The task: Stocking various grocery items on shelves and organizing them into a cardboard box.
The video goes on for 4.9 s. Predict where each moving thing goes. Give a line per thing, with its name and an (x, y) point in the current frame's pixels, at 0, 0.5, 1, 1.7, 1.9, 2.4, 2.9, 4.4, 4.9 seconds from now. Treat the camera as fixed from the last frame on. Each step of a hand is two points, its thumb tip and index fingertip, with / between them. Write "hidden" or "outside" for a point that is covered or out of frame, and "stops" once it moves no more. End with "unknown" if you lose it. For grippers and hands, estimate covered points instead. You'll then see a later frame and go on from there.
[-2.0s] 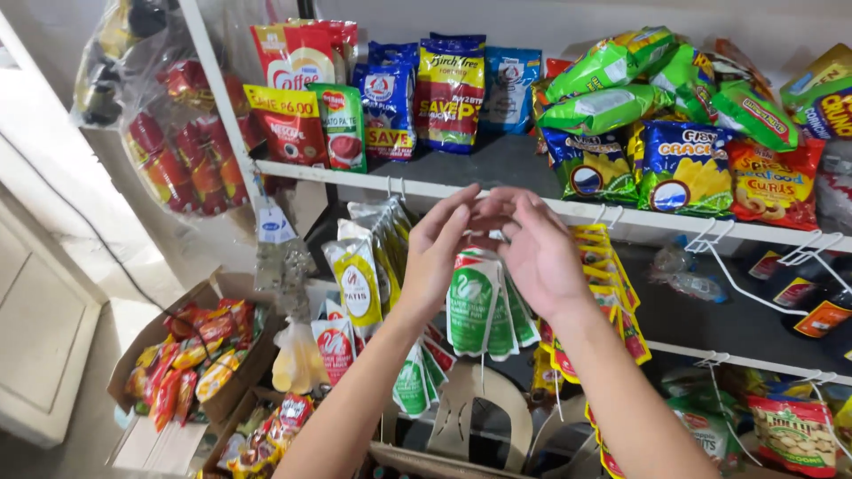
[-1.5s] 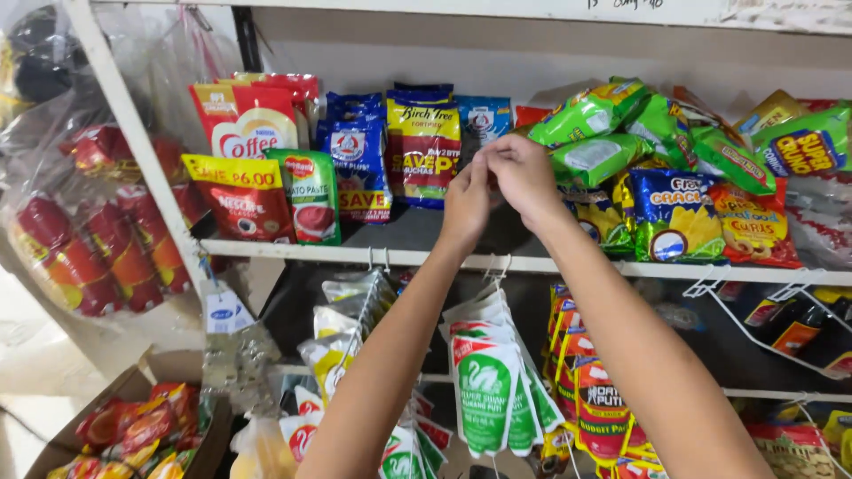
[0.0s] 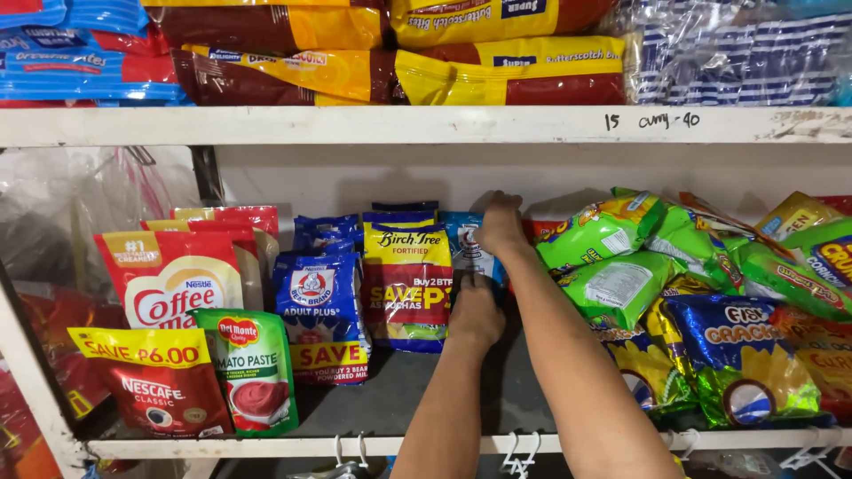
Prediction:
light blue Bear Brand milk powder pouch: (473, 250) (476, 254) (480, 242) (505, 305) (567, 355) outside hidden hidden outside
left hand: (493, 310)/(476, 276) (488, 302)/(467, 268) (460, 273)/(454, 254) (441, 242)/(486, 261) (488, 308)/(473, 263) outside outside outside outside
right hand: (480, 231)/(493, 201) (466, 226)/(482, 213) (475, 199)/(492, 192) (509, 208)/(525, 223) (603, 212)/(587, 221) outside unknown

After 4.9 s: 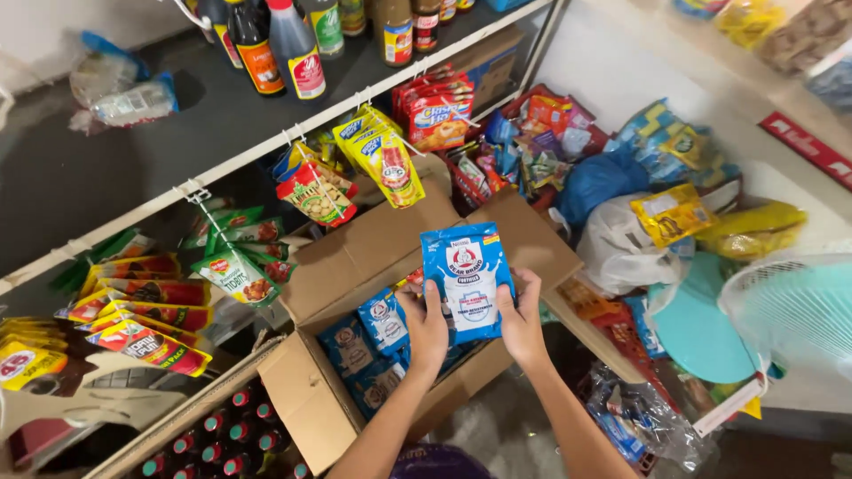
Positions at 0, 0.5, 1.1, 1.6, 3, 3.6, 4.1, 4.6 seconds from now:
light blue Bear Brand milk powder pouch: (467, 282) (467, 274) (446, 289) (419, 290) stops
left hand: (428, 285)/(423, 287) (435, 283)/(434, 289) (425, 305)/(422, 306) (418, 307)/(397, 303) (338, 349)/(331, 345) (351, 350)/(341, 336) (338, 353)/(338, 358) (339, 348)/(339, 349)
right hand: (502, 287)/(511, 271) (491, 266)/(484, 265) (457, 275)/(454, 285) (428, 280)/(432, 287) (395, 335)/(384, 325) (390, 341)/(372, 340) (390, 341)/(380, 344) (389, 344)/(382, 347)

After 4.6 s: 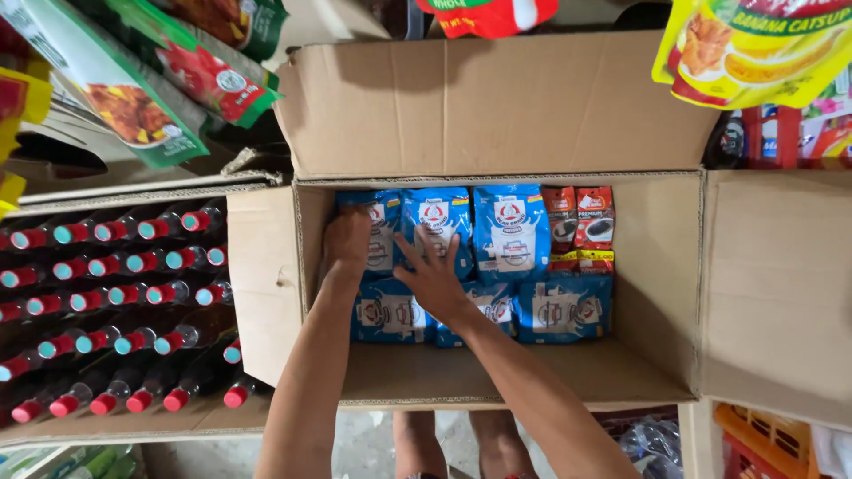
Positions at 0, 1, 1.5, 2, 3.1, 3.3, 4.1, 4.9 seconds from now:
left hand: (357, 219)/(357, 218) (491, 263)/(475, 213) (493, 272)/(475, 214) (488, 275)/(473, 211) (533, 261)/(533, 223) (535, 259)/(538, 231) (536, 274)/(541, 221) (535, 284)/(532, 220)
right hand: (414, 278)/(402, 276) (515, 236)/(533, 219) (500, 244)/(532, 218) (495, 277)/(525, 231) (538, 311)/(534, 278) (536, 310)/(534, 277) (533, 322)/(533, 283) (531, 329)/(530, 286)

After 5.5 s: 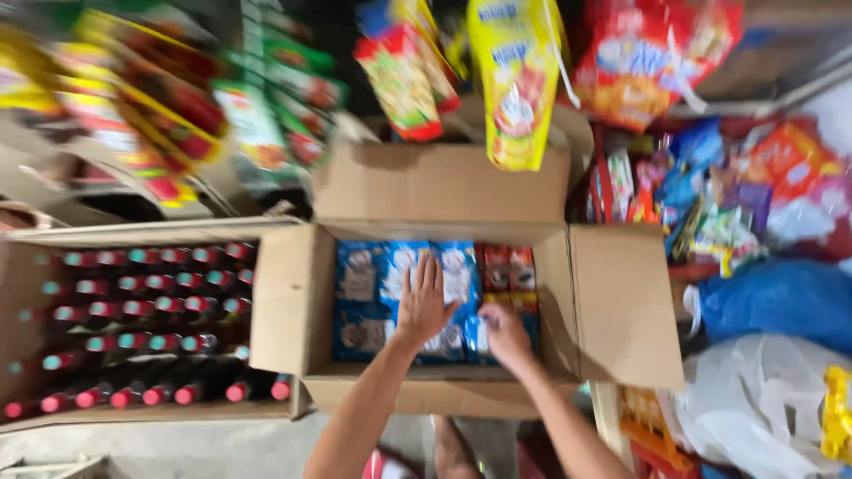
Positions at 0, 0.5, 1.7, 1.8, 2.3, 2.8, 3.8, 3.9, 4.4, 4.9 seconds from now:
left hand: (462, 300)/(437, 260) (318, 335)/(280, 300) outside unknown
right hand: (487, 323)/(481, 315) (355, 312)/(348, 301) outside outside unknown

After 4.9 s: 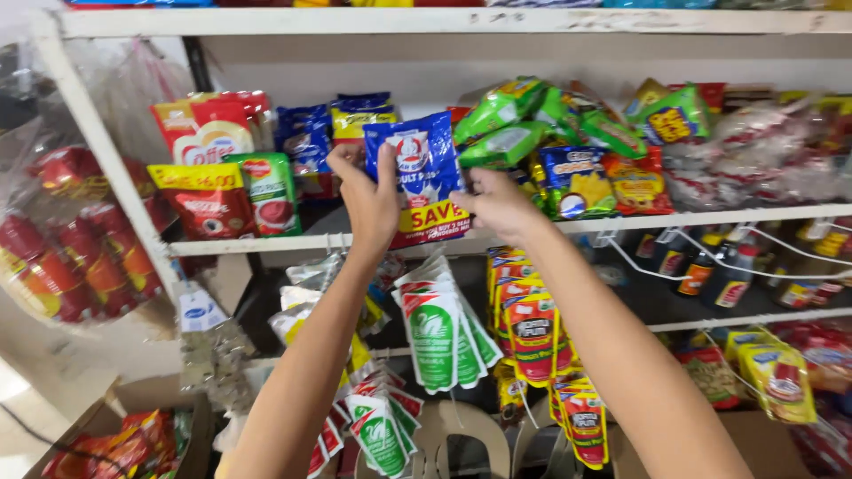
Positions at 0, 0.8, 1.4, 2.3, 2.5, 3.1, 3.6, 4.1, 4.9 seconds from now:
dark blue Bear Brand Adult Plus pouch: (417, 181) (718, 368) outside outside outside outside outside outside outside
left hand: (387, 143)/(357, 136) (644, 269)/(616, 280) outside outside outside outside outside outside outside
right hand: (450, 193)/(445, 183) (739, 329)/(727, 312) outside outside outside outside outside outside outside

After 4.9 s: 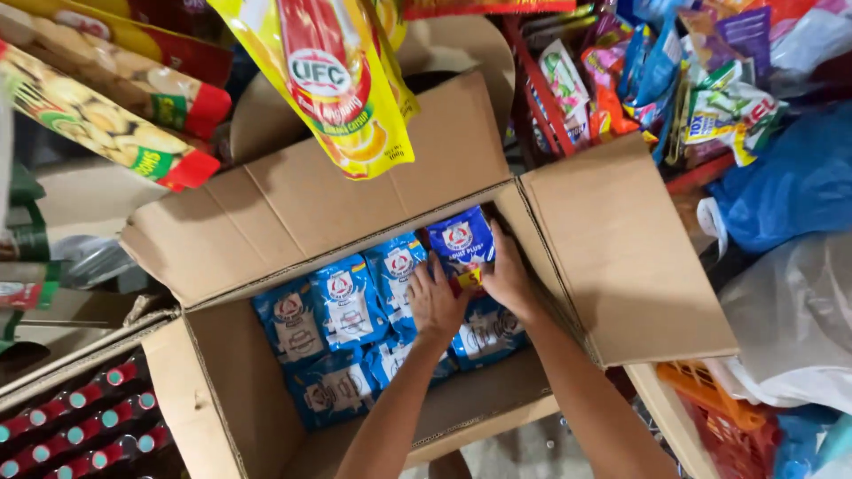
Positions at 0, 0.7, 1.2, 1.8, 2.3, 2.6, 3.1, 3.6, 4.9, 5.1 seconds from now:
dark blue Bear Brand Adult Plus pouch: (466, 253) (462, 246) (463, 252) (481, 272) (481, 272) (481, 272) (481, 272) hidden hidden hidden
left hand: (472, 292)/(428, 256) (461, 289)/(437, 241) (459, 291)/(436, 243) (408, 306)/(371, 266) outside/(102, 453) outside unknown
right hand: (480, 263)/(494, 222) (447, 267)/(454, 227) (446, 271)/(452, 229) (431, 281)/(450, 243) (299, 396)/(276, 344) outside unknown

